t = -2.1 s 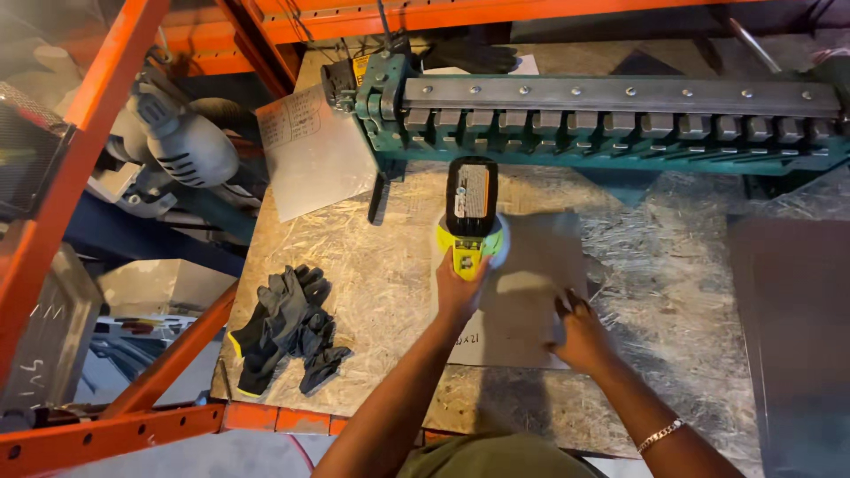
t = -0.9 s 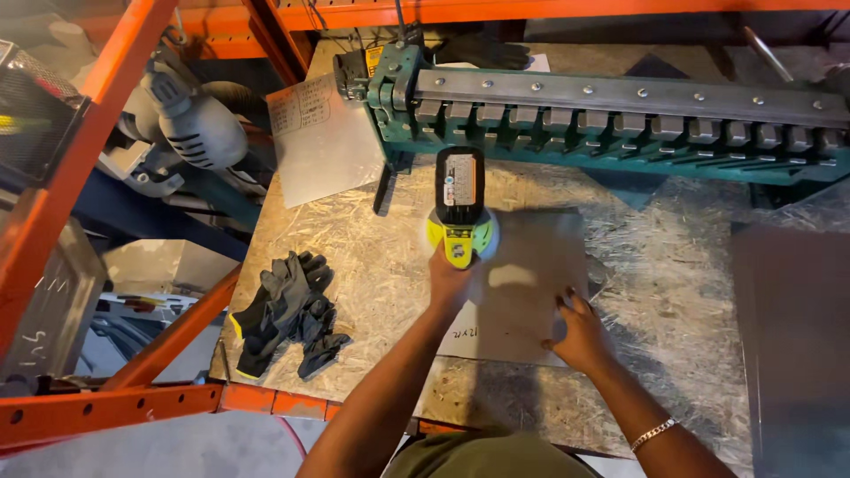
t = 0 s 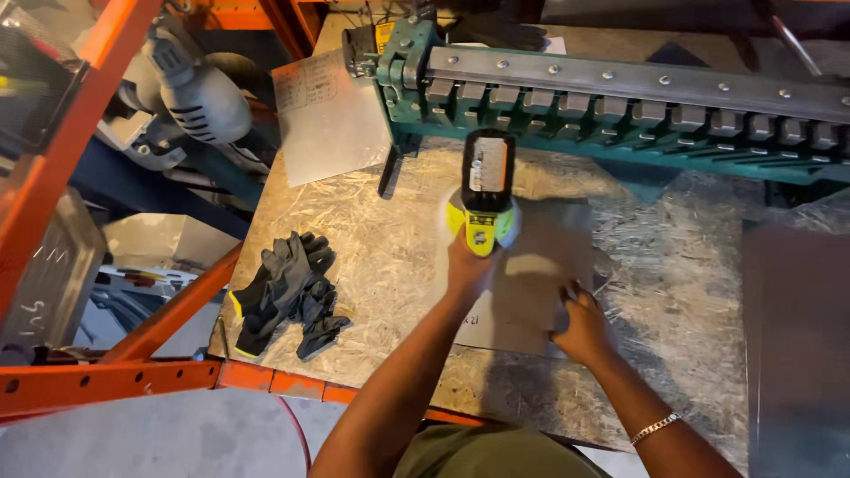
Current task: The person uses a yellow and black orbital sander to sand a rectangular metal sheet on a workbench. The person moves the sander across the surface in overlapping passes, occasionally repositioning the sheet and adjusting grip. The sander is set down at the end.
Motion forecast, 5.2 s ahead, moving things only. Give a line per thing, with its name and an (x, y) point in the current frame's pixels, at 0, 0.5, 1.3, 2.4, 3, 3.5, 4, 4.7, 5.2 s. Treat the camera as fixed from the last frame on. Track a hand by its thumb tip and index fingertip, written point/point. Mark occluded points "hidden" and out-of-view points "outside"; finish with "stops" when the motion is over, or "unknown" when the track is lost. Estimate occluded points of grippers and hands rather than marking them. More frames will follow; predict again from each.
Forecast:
yellow and black orbital sander: (485, 195) (474, 245) (461, 238) (469, 286) (470, 288) (483, 220) (473, 192) (523, 201) (480, 193)
left hand: (506, 245)/(483, 224) (489, 298)/(477, 280) (440, 295)/(440, 278) (441, 344)/(444, 328) (444, 344)/(445, 328) (488, 277)/(477, 259) (485, 245)/(472, 228) (523, 255)/(512, 232) (490, 243)/(478, 226)

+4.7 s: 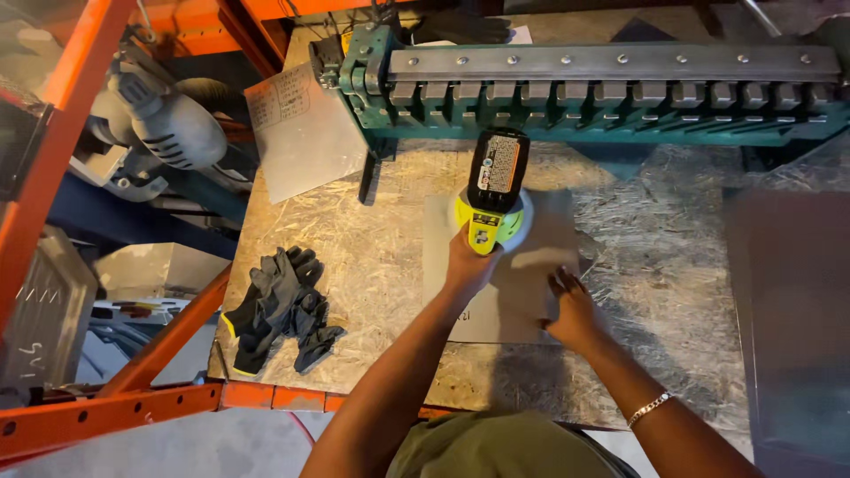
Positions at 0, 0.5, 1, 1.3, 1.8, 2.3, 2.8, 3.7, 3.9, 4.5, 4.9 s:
yellow and black orbital sander: (494, 194) (452, 191) (483, 191) (537, 192) (557, 198) (480, 209) (448, 215) (563, 220) (556, 227) (470, 230) (449, 252)
left hand: (500, 248)/(488, 226) (468, 239)/(455, 224) (499, 244)/(486, 227) (541, 247)/(532, 226) (553, 252)/(548, 227) (493, 263)/(482, 242) (464, 268)/(450, 251) (565, 280)/(554, 249) (555, 287)/(546, 255) (484, 286)/(474, 271) (468, 303)/(459, 290)
right hand: (536, 325)/(549, 276) (536, 326)/(548, 278) (537, 323)/(549, 277) (540, 329)/(542, 297) (543, 336)/(543, 313) (544, 339)/(542, 312) (544, 340)/(542, 318) (541, 353)/(544, 322) (540, 354)/(543, 323) (539, 356)/(549, 347) (540, 357)/(542, 327)

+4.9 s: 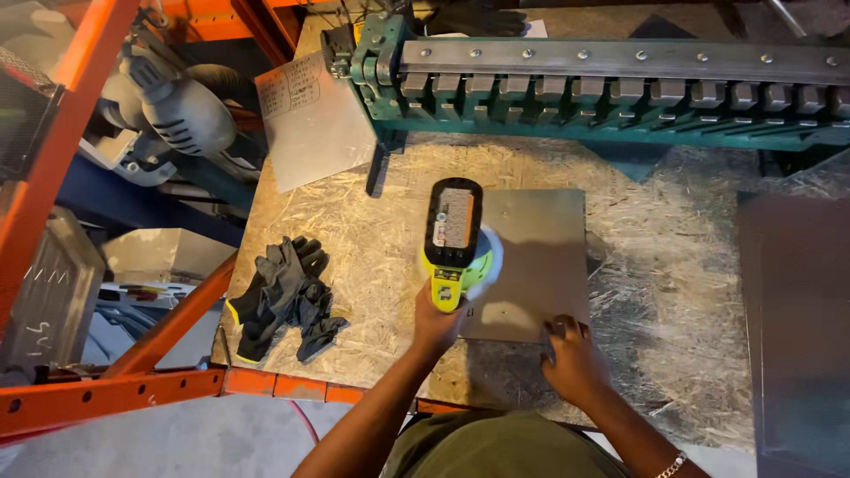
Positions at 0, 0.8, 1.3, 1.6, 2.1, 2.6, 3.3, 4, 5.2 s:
yellow and black orbital sander: (456, 246) (561, 229) (573, 246) (520, 249) (452, 259) (513, 256) (586, 280) (484, 282) (529, 306)
left hand: (473, 298)/(464, 285) (564, 290)/(553, 260) (568, 308)/(564, 280) (522, 311)/(515, 289) (468, 315)/(460, 302) (517, 317)/(510, 298) (567, 341)/(568, 319) (484, 339)/(480, 320) (516, 366)/(516, 344)
right hand: (544, 356)/(547, 326) (543, 371)/(547, 330) (541, 373)/(548, 330) (552, 361)/(561, 340) (553, 351)/(558, 335) (550, 373)/(552, 339) (644, 324)/(637, 313) (490, 266)/(488, 242) (538, 300)/(537, 270)

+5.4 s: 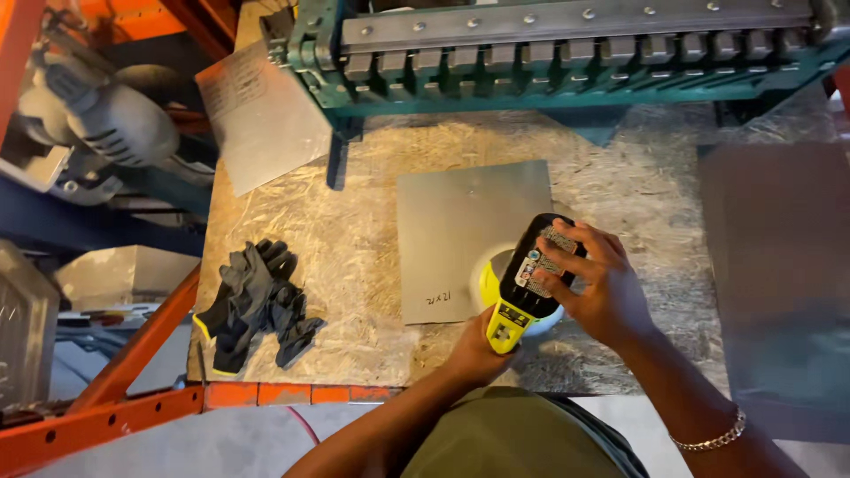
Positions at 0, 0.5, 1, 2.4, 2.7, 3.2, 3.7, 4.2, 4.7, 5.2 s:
yellow and black orbital sander: (527, 283) (532, 238) (523, 170) (472, 279) (469, 249) (482, 186) (443, 174) (440, 231) (430, 293) (410, 280)
left hand: (522, 347)/(522, 325) (535, 301)/(530, 275) (532, 222)/(524, 200) (474, 339)/(471, 324) (479, 310)/(474, 290) (492, 245)/(485, 220) (461, 227)/(449, 206) (450, 296)/(445, 274) (453, 351)/(445, 336) (443, 336)/(431, 323)
right hand: (540, 274)/(537, 242) (547, 220)/(543, 195) (539, 142)/(534, 120) (475, 268)/(473, 239) (473, 233)/(471, 208) (492, 164)/(487, 144) (446, 160)/(435, 138) (439, 219)/(441, 195) (428, 291)/(422, 259) (407, 279)/(398, 251)

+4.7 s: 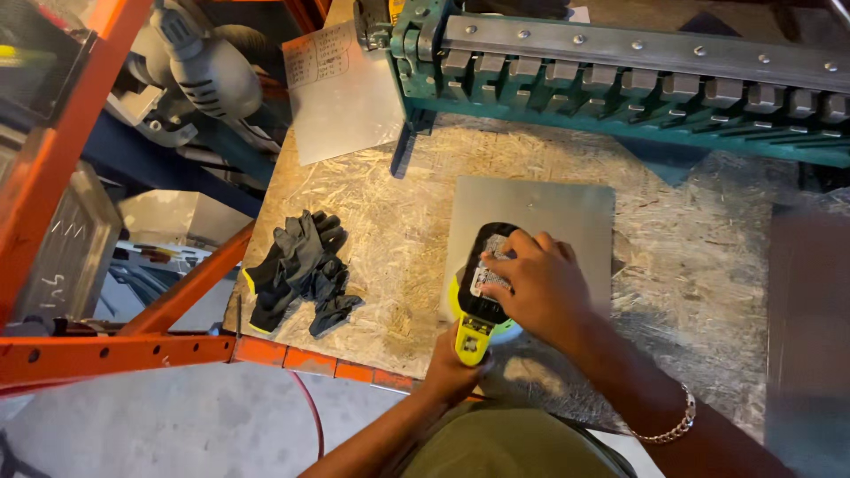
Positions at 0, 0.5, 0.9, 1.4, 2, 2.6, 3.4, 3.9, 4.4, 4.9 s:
yellow and black orbital sander: (483, 293) (467, 277) (470, 294) (468, 254) (496, 176) (544, 187) (612, 184) (512, 173) (495, 187) (587, 202)
left hand: (493, 355)/(487, 338) (487, 339)/(477, 323) (491, 355)/(481, 338) (492, 310)/(476, 291) (512, 230)/(494, 206) (549, 243)/(541, 218) (599, 239)/(595, 212) (516, 228)/(505, 211) (500, 245)/(494, 228) (578, 262)/(577, 237)
right hand: (486, 290)/(485, 258) (467, 274)/(462, 245) (470, 292)/(460, 263) (468, 246)/(466, 231) (530, 214)/(534, 182) (552, 338)/(575, 298) (563, 334)/(575, 301) stops

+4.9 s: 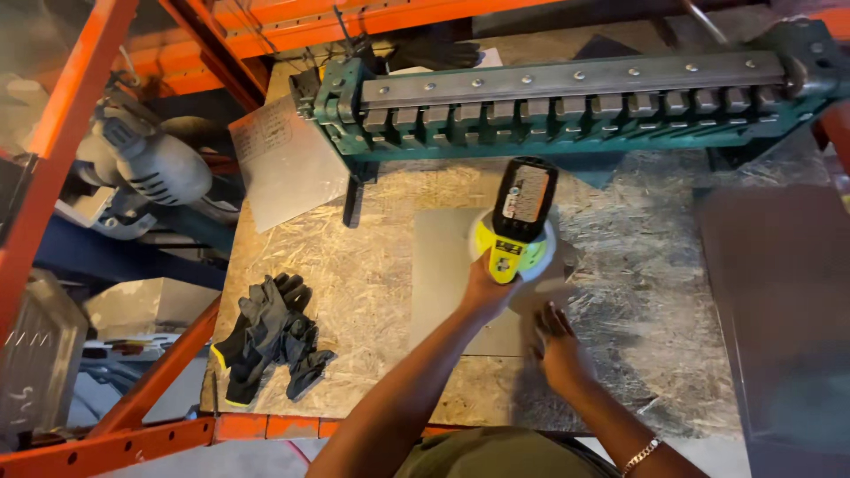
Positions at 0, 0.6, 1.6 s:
yellow and black orbital sander: (517, 222) (539, 234) (441, 262)
left hand: (521, 277)/(516, 255) (543, 293)/(533, 262) (458, 311)/(449, 300)

